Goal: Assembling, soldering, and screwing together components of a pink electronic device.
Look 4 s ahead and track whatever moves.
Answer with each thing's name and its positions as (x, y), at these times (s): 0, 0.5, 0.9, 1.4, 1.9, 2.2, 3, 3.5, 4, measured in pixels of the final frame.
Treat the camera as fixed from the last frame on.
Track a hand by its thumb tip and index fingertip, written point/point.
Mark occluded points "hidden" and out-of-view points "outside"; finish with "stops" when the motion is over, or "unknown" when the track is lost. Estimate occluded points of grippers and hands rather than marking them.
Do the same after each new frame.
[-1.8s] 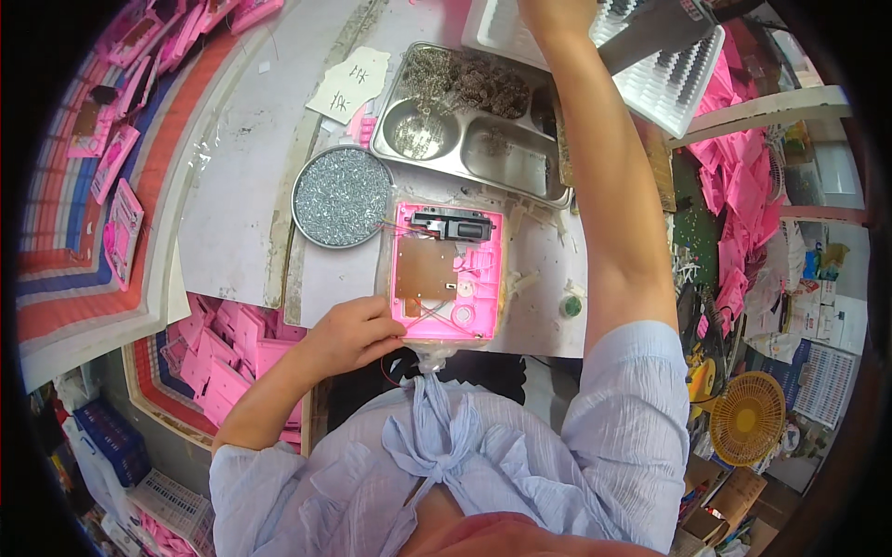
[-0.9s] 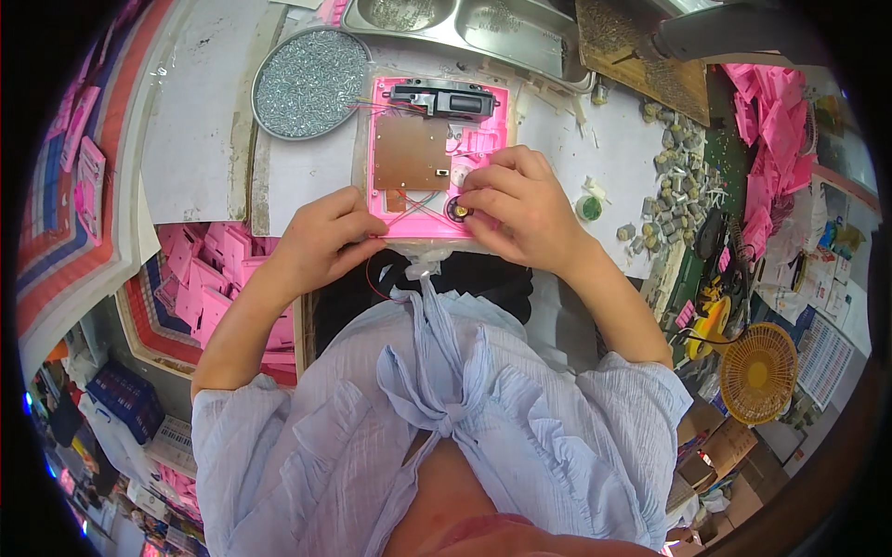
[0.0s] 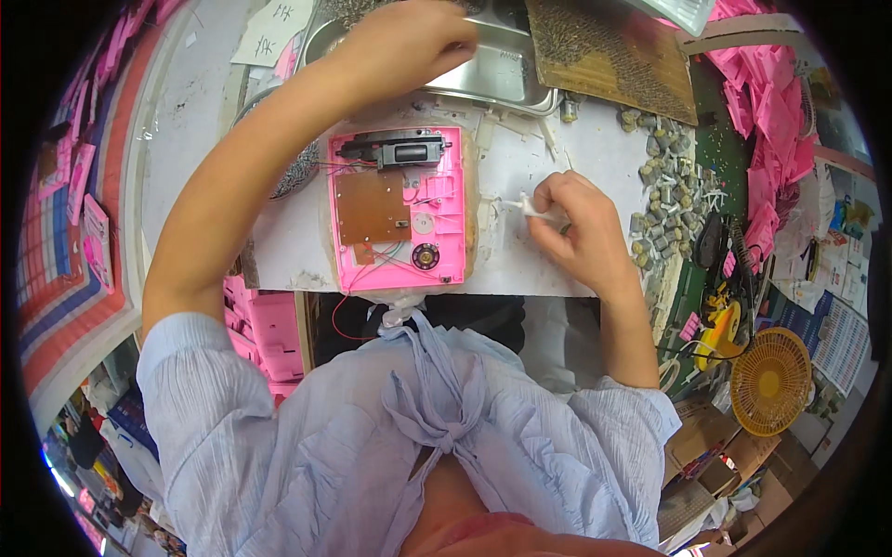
white plastic plunger: (538, 212) (547, 241) (468, 288) (483, 310) (517, 291) (517, 296) (451, 223) (435, 219) (433, 223)
small metal spring: hidden hidden (432, 277) (443, 316) (476, 290) (475, 295) (423, 221) hidden hidden
left hand: (458, 61)/(457, 53) (473, 101)/(475, 87) (403, 283)/(427, 283) (436, 206)/(432, 190) (437, 231)/(445, 218) (431, 227)/(439, 215) (400, 198)/(399, 188) (406, 207)/(404, 199) (418, 266)/(427, 249)
right hand: (539, 221)/(549, 210) (542, 262)/(552, 240) (482, 312)/(470, 292) (490, 330)/(481, 308) (517, 311)/(518, 284) (516, 316)/(517, 290) (477, 239)/(458, 214) (458, 233)/(449, 217) (460, 234)/(453, 213)

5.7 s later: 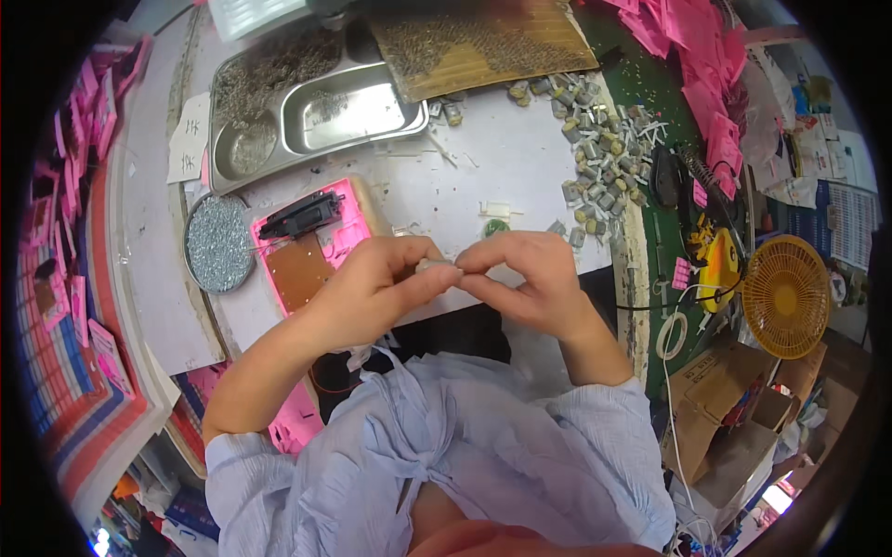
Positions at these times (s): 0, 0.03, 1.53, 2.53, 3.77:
small grey motor with wires: (435, 266) (441, 264) (541, 217) (505, 226) (388, 328)
left hand: (452, 276)/(437, 295) (460, 273)/(445, 294) (417, 94)/(424, 103) (388, 324)/(383, 302) (369, 340)/(356, 330)
right hand: (459, 283)/(463, 264) (466, 281)/(472, 263) (538, 236)/(538, 201) (501, 254)/(493, 215) (392, 341)/(366, 313)

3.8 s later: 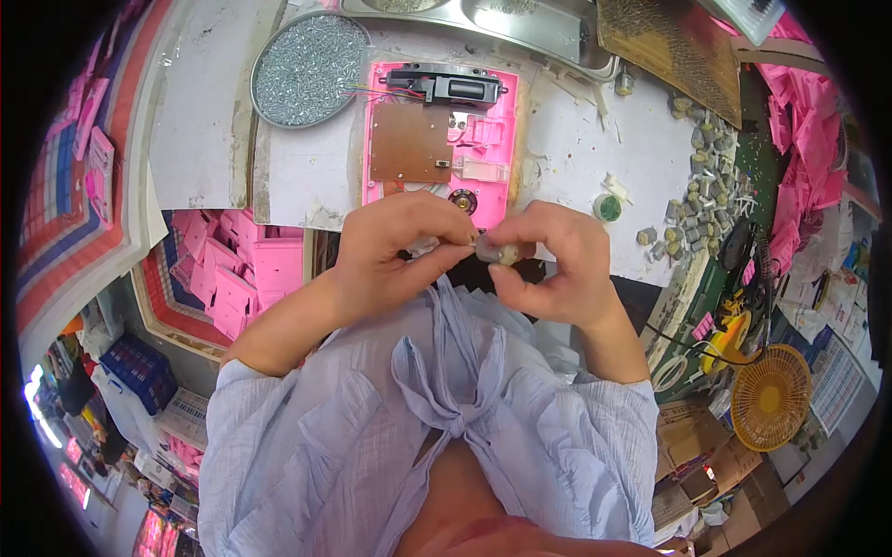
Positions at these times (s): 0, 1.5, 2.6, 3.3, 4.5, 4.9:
small grey motor with wires: (498, 251) (512, 136) hidden (483, 132) (496, 132) (496, 132)
black soldering iron: hidden hidden hidden hidden (638, 255) (567, 224)
left hand: (458, 253)/(460, 237) (451, 186)/(461, 170) (413, 143)/(411, 119) (474, 113)/(474, 108) (477, 142)/(475, 130) (477, 143)/(477, 131)
right hand: (488, 266)/(490, 224) (518, 156)/(523, 124) (442, 126)/(423, 113) (491, 132)/(503, 121) (638, 268)/(655, 254) (548, 231)/(572, 212)

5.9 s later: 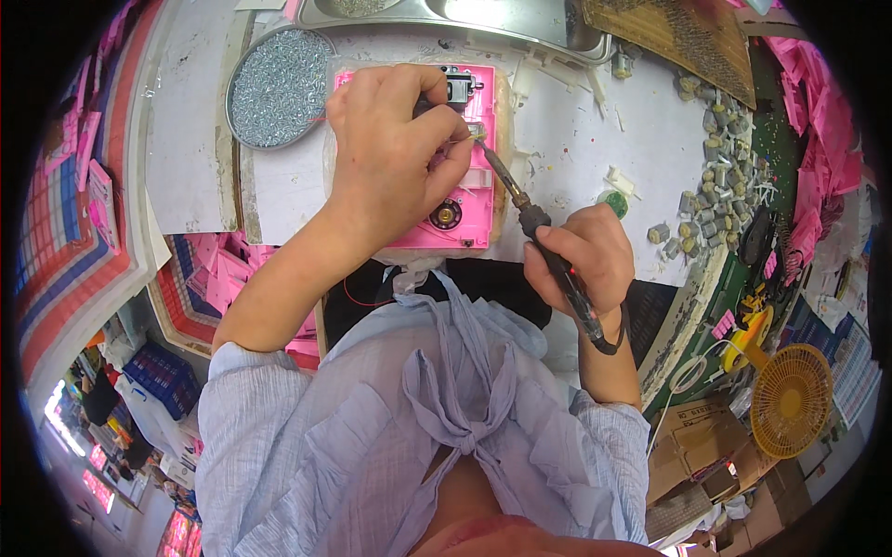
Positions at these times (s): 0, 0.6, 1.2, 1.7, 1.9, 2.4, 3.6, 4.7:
black soldering iron: (545, 237) (572, 237) (566, 226) (550, 215) (561, 223) (585, 229) (467, 62) (537, 184)
left hand: (460, 146)/(452, 135) (459, 143)/(452, 134) (459, 139)/(456, 126) (462, 137)/(458, 124) (464, 136)/(458, 127) (464, 143)/(458, 120) (413, 118)/(413, 111) (409, 118)/(395, 120)
right hand: (531, 237)/(544, 229) (558, 240)/(581, 229) (551, 230)/(575, 216) (533, 218)/(553, 203) (543, 229)/(565, 214) (570, 237)/(596, 222) (421, 101)/(437, 22) (510, 188)/(536, 159)

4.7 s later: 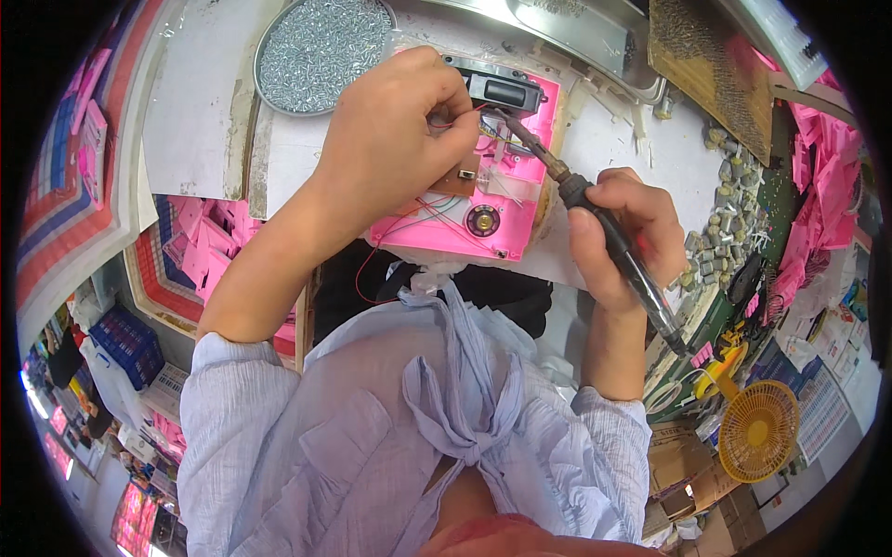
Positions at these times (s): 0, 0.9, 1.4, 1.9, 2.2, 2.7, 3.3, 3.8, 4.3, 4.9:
black soldering iron: (591, 212) (588, 204) (581, 192) (585, 184) (607, 216) (636, 251) (646, 257) (627, 272) (590, 263) (581, 258)
left hand: (466, 115)/(452, 113) (467, 113)/(450, 112) (468, 112)/(451, 112) (472, 115)/(453, 114) (469, 112)/(452, 114) (466, 110)/(449, 112) (495, 187)/(507, 173) (476, 192)/(485, 182) (468, 198)/(475, 187) (474, 201)/(476, 189)
right hand: (564, 209)/(595, 187) (558, 202)/(587, 185) (551, 190)/(577, 171) (562, 181)/(584, 160) (583, 210)/(614, 188) (614, 246)/(648, 228) (628, 250)/(660, 236) (608, 271)/(633, 253) (569, 259)/(583, 242) (562, 264)/(576, 241)

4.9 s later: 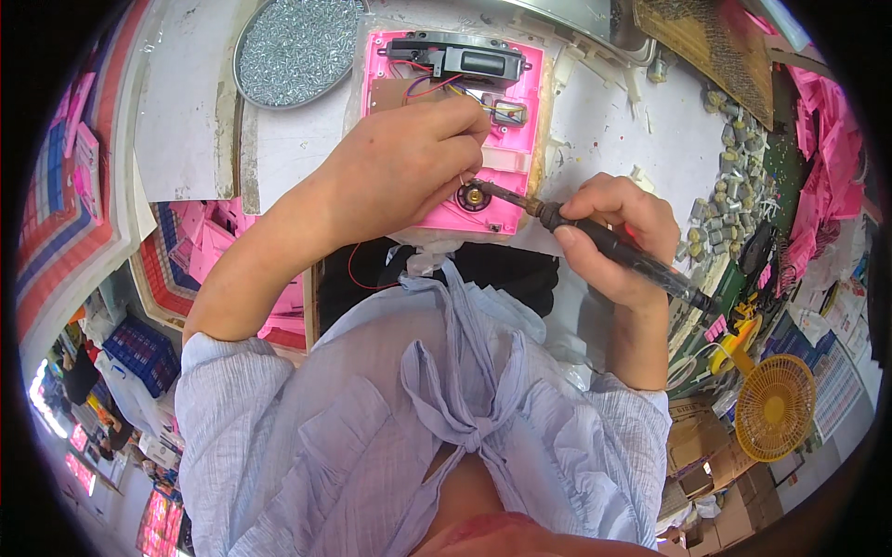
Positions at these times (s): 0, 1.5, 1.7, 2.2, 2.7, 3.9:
black soldering iron: (580, 228) (587, 233) (586, 233) (696, 278) (769, 346) hidden
left hand: (464, 176)/(464, 163) (463, 177)/(462, 165) (458, 174)/(466, 164) (451, 175)/(458, 162) (437, 165)/(454, 156) (465, 124)/(492, 104)
right hand: (560, 236)/(574, 211) (567, 236)/(581, 214) (565, 241)/(577, 216) (691, 277)/(705, 259) (775, 356)/(774, 357) (516, 116)/(543, 126)

